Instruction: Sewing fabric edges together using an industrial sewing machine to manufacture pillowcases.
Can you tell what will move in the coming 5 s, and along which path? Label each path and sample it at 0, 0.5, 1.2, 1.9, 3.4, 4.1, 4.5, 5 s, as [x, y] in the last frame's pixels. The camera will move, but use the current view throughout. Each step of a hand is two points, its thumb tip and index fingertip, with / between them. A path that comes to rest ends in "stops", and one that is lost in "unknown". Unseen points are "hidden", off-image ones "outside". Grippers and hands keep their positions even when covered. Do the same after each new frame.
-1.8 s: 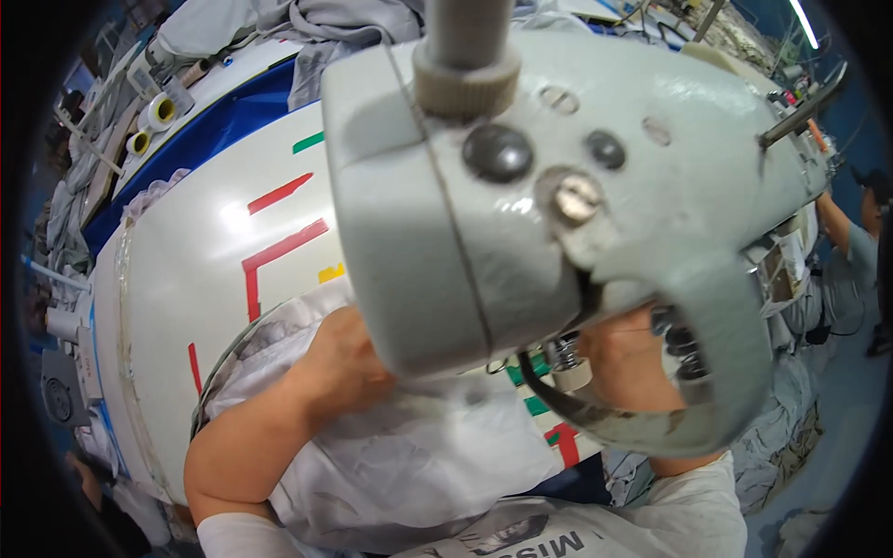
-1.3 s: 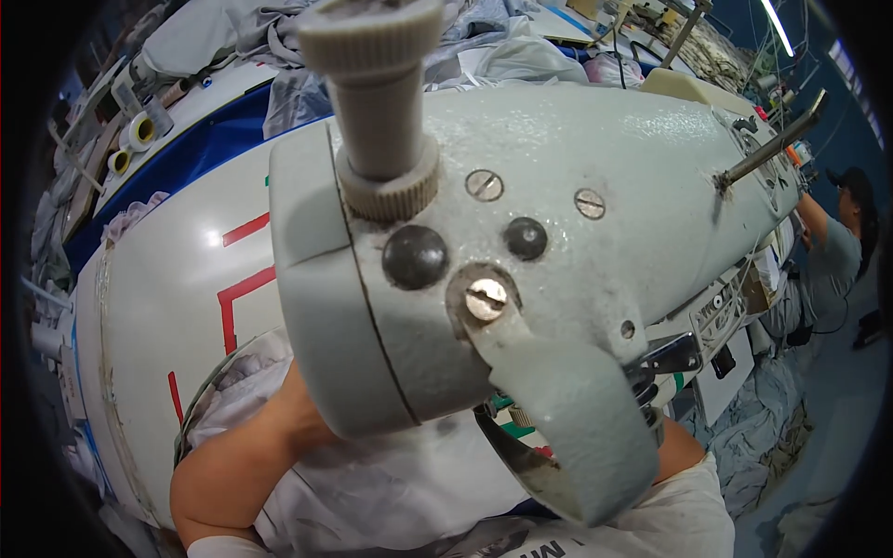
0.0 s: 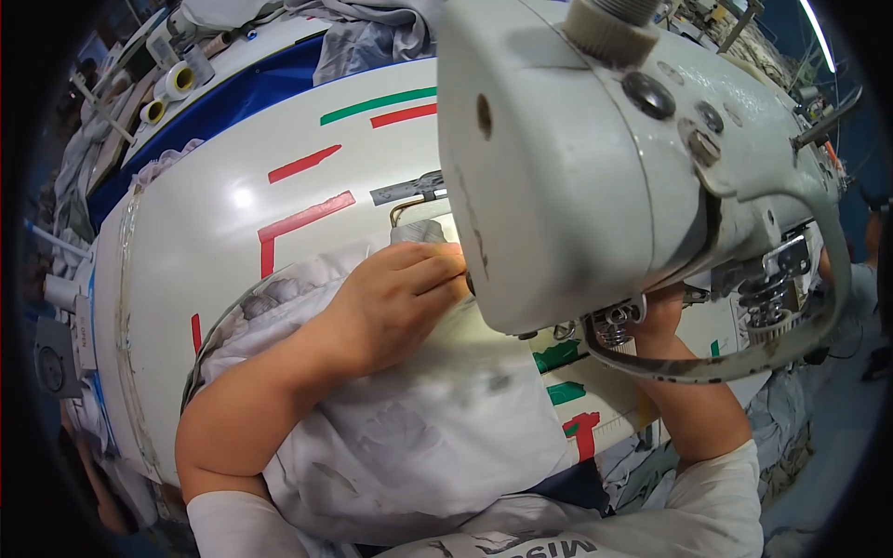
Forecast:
white patterned fabric with green trim: [412, 418] [409, 423] [376, 396] [413, 537] [381, 318] [340, 348] [376, 418] [372, 355]
left hand: [439, 305]/[461, 290] [443, 321]/[466, 305] [218, 419]/[204, 402] unknown
right hand: [619, 274]/[618, 241] [605, 283]/[606, 249] [581, 485]/[589, 466] outside/[598, 536] [507, 517]/[496, 499] [491, 534]/[480, 526] outside [516, 536]/[513, 534]

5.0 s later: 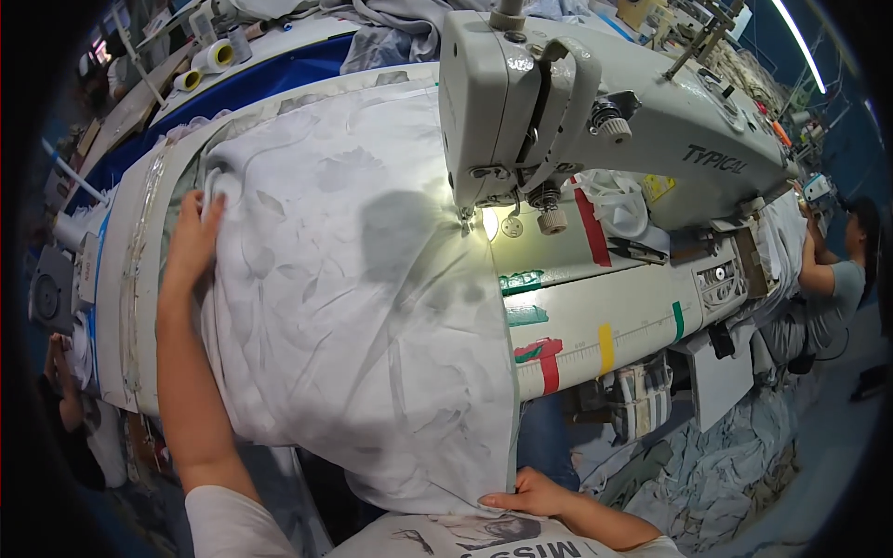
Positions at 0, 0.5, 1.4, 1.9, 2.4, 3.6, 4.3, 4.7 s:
white patterned fabric with green trim: [363, 293] [369, 283] [347, 268] [358, 278] [358, 251] [283, 283] [312, 307] [317, 309]
left hand: [212, 201]/[206, 200] [244, 168]/[230, 176] [247, 128]/[234, 127] [225, 213]/[219, 209] [243, 126]/[235, 125] unknown
right hand: [486, 501]/[483, 502] [489, 487]/[477, 488] [471, 498]/[459, 483] [475, 487]/[453, 467] [475, 453]/[451, 435] [507, 467]/[546, 419] [464, 441]/[471, 430] [489, 452]/[514, 427]

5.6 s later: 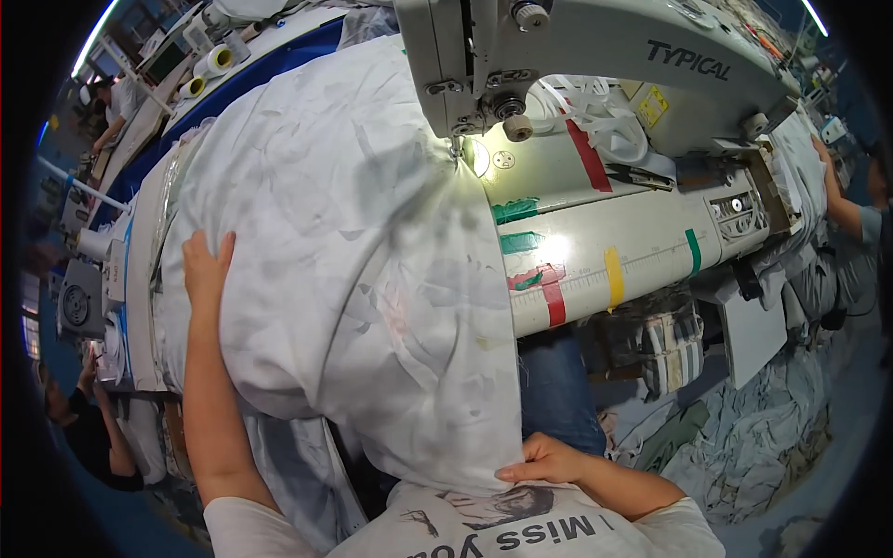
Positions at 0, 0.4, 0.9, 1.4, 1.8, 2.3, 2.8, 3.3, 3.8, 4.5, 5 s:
white patterned fabric with green trim: [356, 265] [357, 255] [373, 247] [381, 243] [383, 237] [379, 233] [380, 239] [328, 193] [334, 188] [363, 228] [365, 200]
left hand: [203, 230]/[195, 231] [217, 178]/[211, 177] [421, 125]/[413, 109] [438, 116]/[441, 112] [433, 116]/[443, 108] [438, 133]/[457, 126] [443, 136]/[455, 119] [451, 227]/[457, 192] [451, 242]/[458, 222] [277, 228]/[257, 209] [343, 81]/[329, 89]
right hand: [502, 475]/[501, 482] [493, 441]/[515, 448] [497, 430]/[519, 442] [477, 453]/[467, 426] [490, 439]/[493, 421] [483, 435]/[479, 424] [509, 442]/[531, 437] [534, 331]/[537, 319] [504, 174]/[503, 164] [476, 178]/[476, 165] [478, 304]/[477, 259]

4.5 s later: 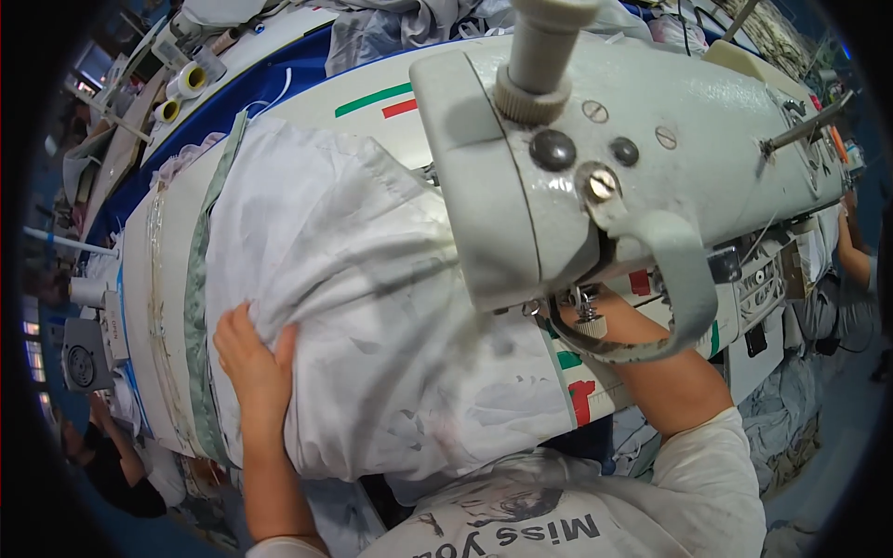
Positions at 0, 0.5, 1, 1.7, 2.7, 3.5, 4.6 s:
white patterned fabric with green trim: [377, 314] [383, 311] [393, 336] [399, 335] [397, 327] [344, 314] [343, 311]
left hand: [284, 321]/[258, 304] [335, 138]/[318, 148] [477, 221]/[486, 199] [464, 233]/[477, 209] [453, 216]/[466, 212] [482, 369]/[494, 299] [474, 402]/[495, 334]
right hand: [501, 263]/[500, 245] [507, 410]/[506, 369] [507, 398]/[506, 347] [528, 486]/[532, 467] [514, 491]/[501, 478] [848, 166]/[838, 157] [841, 193]/[835, 181]

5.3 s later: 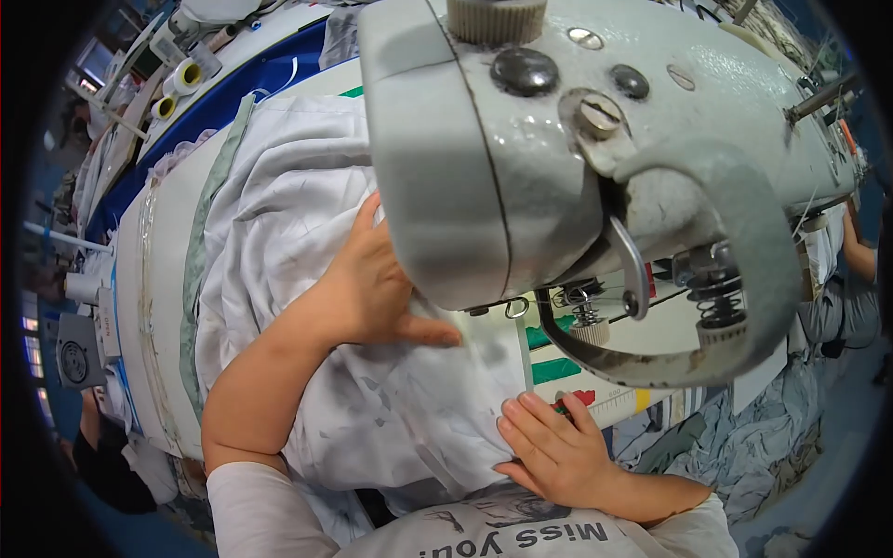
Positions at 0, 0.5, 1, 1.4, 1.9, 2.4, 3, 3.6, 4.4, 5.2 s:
white patterned fabric with green trim: [370, 356] [371, 376] [321, 307] [316, 304] [320, 305] [319, 282] [370, 340] [385, 346] [379, 309] [376, 365]
left hand: [448, 348]/[455, 258] [448, 361]/[457, 279] [472, 407]/[498, 321] [462, 401]/[497, 323] [463, 404]/[496, 328] [448, 365]/[474, 308] [235, 364]/[223, 366] [222, 262]/[209, 265] [221, 177]/[210, 184] [197, 306]/[191, 311]
right hand: [506, 467]/[507, 424] [512, 468]/[509, 441] [525, 462]/[524, 437] [523, 462]/[524, 437] [520, 461]/[523, 435] [515, 462]/[521, 432] [504, 470]/[504, 434] [503, 462]/[519, 443] [523, 491]/[505, 485] [540, 537]/[520, 528]

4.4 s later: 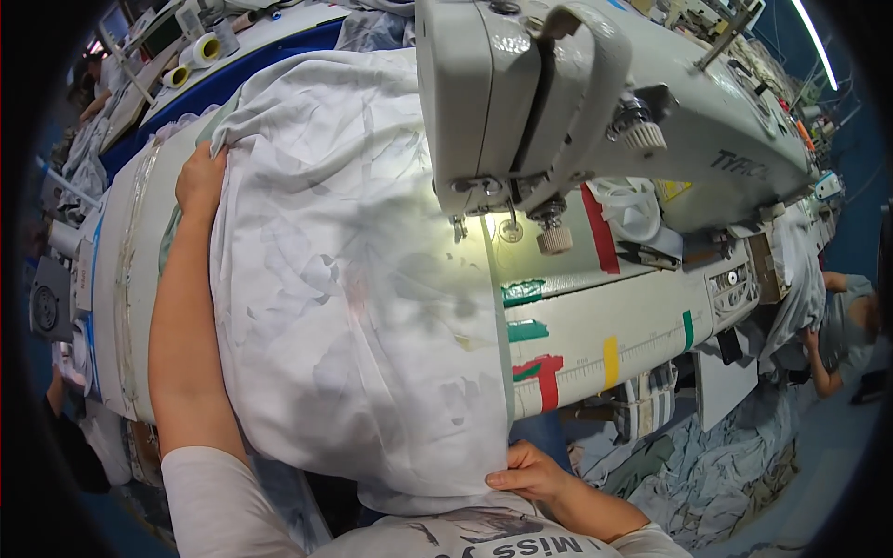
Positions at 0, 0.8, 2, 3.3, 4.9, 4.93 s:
white patterned fabric with green trim: [356, 279] [349, 323] [356, 258] [356, 320] [347, 251] [346, 251]
left hand: [223, 146]/[211, 152] [178, 263]/[170, 269] [232, 147]/[218, 151] [196, 204]/[185, 203] [236, 139]/[222, 142] [237, 134]/[224, 138]
right hand: [490, 481]/[471, 473] [512, 517]/[489, 508] [488, 456]/[471, 465] [513, 534]/[501, 530] [474, 466]/[467, 467] [474, 464]/[467, 466]

